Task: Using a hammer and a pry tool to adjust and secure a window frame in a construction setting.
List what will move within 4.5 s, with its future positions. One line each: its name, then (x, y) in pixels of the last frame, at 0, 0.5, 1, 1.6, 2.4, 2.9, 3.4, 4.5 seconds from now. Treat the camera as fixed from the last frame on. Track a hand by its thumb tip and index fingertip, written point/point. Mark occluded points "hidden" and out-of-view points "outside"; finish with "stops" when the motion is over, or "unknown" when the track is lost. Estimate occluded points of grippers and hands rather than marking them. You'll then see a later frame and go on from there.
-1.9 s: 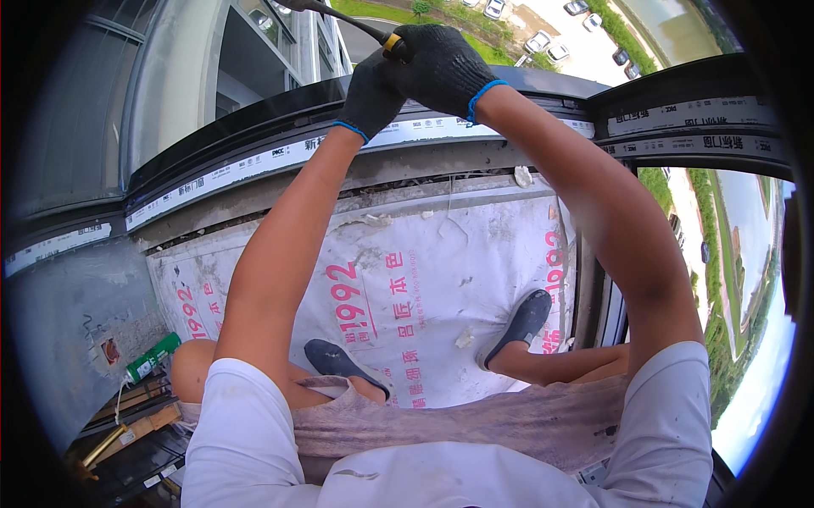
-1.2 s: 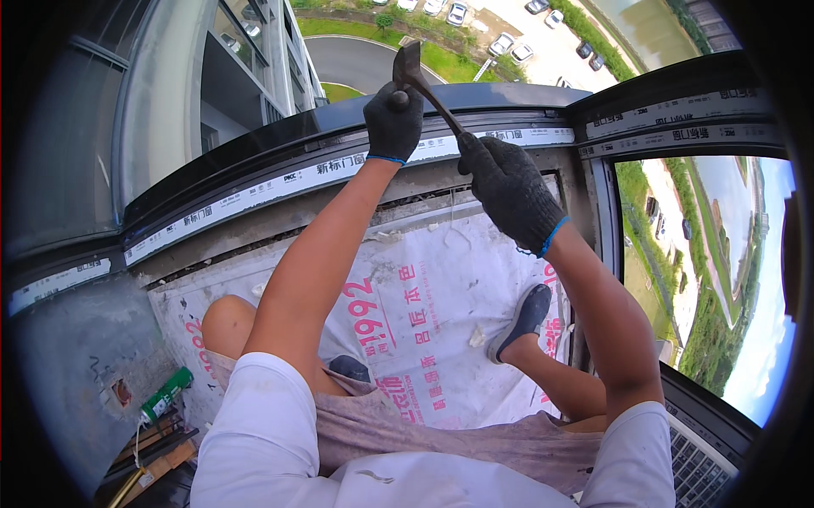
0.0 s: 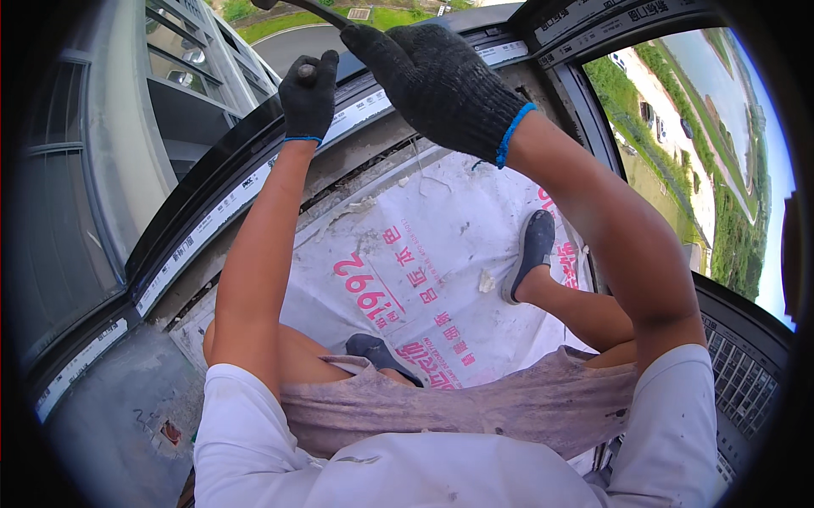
hammer with black and yellow handle: (341, 23) (359, 59) (370, 83) (457, 177) (418, 237) stops
screwdriver-style pry tool: (307, 74) (303, 68) (309, 75) (312, 83) (340, 82) (356, 83) (354, 76) (358, 73)
left hand: (337, 55)/(329, 74) (329, 54)/(325, 70) (339, 53)/(332, 65) (298, 32)/(306, 47) (362, 59)/(350, 53) (350, 81)/(355, 72) (346, 80)/(352, 78) (348, 85)/(352, 89)
right hand: (387, 74)/(348, 33) (359, 83)/(337, 47) (407, 118)/(371, 87) (475, 206)/(464, 190) (346, 73)/(339, 51) (347, 73)/(376, 54) (342, 82)/(361, 62) (337, 78)/(362, 62)

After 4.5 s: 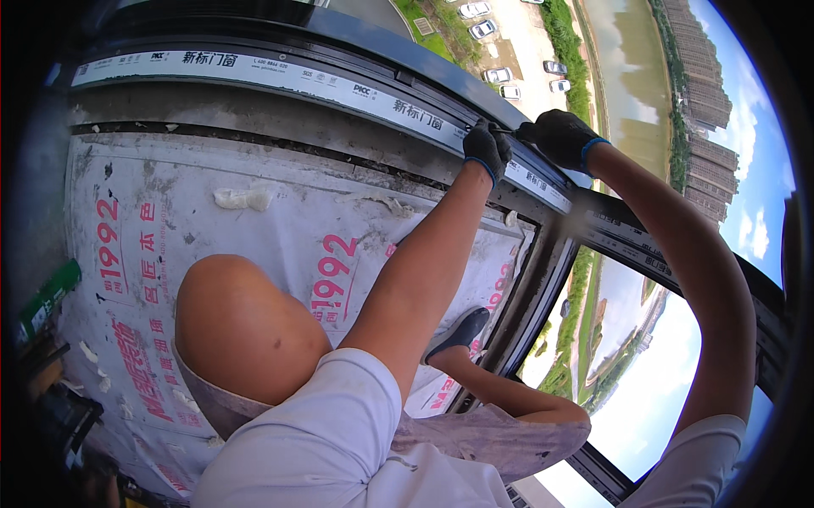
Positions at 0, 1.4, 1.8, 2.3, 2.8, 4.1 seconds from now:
hammer with black and yellow handle: (446, 279) (446, 279) (426, 264) (426, 261) (436, 269) (416, 274)
screwdriver-style pry tool: (511, 132) hidden outside (247, 0) (244, 9) (243, 7)
left hand: (477, 118)/(483, 128) (558, 152)/(563, 122) outside outside outside/(251, 7) outside/(258, 7)
right hand: (514, 127)/(533, 139) (557, 119)/(547, 142) (417, 276)/(434, 263) (423, 271)/(431, 265) (432, 276)/(440, 274) (409, 287)/(417, 282)

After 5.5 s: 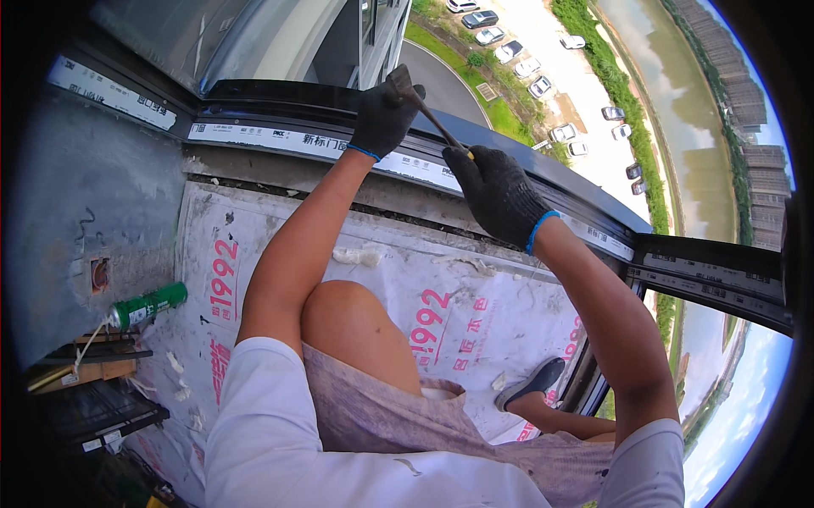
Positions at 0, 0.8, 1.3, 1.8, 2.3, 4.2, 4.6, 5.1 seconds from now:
hammer with black and yellow handle: (449, 137) (443, 117) (511, 84) (445, 129) (481, 124) (427, 295) stops
screwdriver-style pry tool: hidden (386, 91) (383, 90) (398, 95) (388, 90) (392, 129) (392, 124) (398, 126)
left hand: (416, 90)/(404, 110) (409, 90)/(398, 107) (412, 92)/(402, 105) (417, 93)/(409, 105) (411, 92)/(403, 105) (321, 128)/(312, 122) (327, 129)/(319, 124) (324, 128)/(318, 124)
right hand: (458, 141)/(472, 166) (450, 128)/(453, 134) (487, 98)/(488, 141) (460, 163)/(455, 141) (484, 162)/(480, 166) (397, 120)/(409, 110) (398, 124)/(412, 109) (407, 127)/(424, 114)

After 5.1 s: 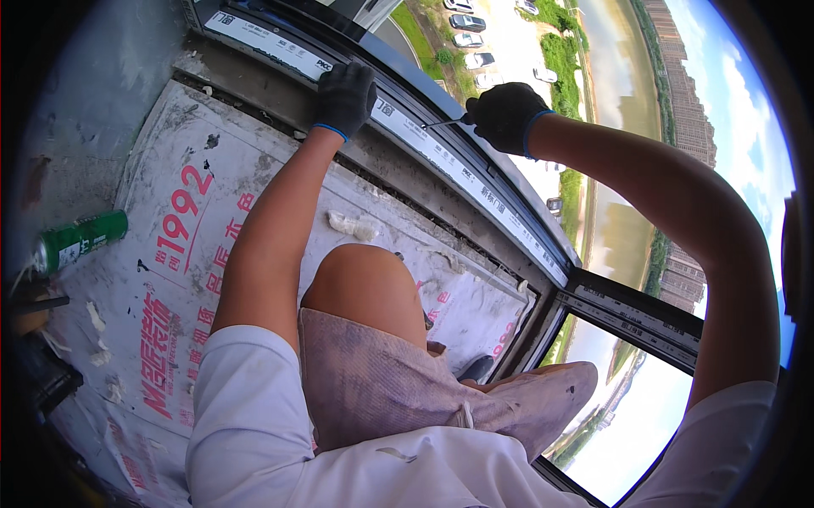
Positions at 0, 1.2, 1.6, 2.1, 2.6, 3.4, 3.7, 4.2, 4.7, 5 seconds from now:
hammer with black and yellow handle: (403, 278) (403, 278) (384, 279) (379, 276) (396, 282) (409, 290) (391, 146) outside outside outside
screwdriver-style pry tool: (464, 119) (406, 195) (260, 144) outside outside outside outside outside outside outside
left hand: (376, 81)/(371, 74) (392, 192)/(419, 169) (274, 169)/(260, 155) outside outside outside outside outside outside outside
right hand: (475, 126)/(492, 122) (409, 215)/(410, 205) (391, 304)/(387, 293) (384, 294)/(380, 287) (402, 300)/(402, 296) (410, 311)/(421, 315) (380, 184)/(380, 201) outside/(339, 30) outside outside/(349, 14)

